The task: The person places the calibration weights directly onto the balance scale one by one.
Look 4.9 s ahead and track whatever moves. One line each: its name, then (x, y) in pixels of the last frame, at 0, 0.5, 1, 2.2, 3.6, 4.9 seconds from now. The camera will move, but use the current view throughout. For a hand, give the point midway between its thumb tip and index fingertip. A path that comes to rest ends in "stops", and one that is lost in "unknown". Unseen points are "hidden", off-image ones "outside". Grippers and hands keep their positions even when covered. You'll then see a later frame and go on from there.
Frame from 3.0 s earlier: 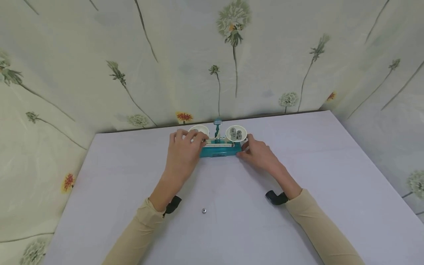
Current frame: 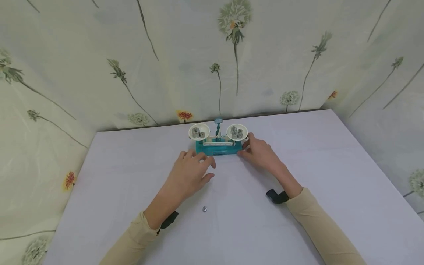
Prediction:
tiny steel calibration weight: (205, 209) (205, 209) hidden hidden (198, 154) (198, 130)
left hand: (221, 170) (218, 194) (217, 200) (213, 199) (210, 154) (211, 127)

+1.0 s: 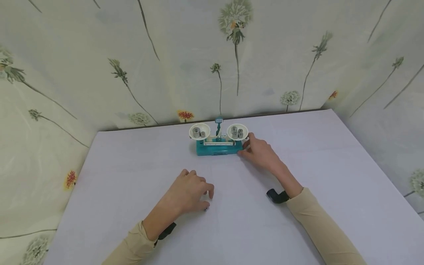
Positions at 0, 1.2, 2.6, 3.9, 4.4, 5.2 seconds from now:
tiny steel calibration weight: hidden hidden (199, 154) (198, 130) (199, 130) hidden
left hand: (217, 199) (214, 199) (210, 154) (212, 127) (212, 127) (205, 129)

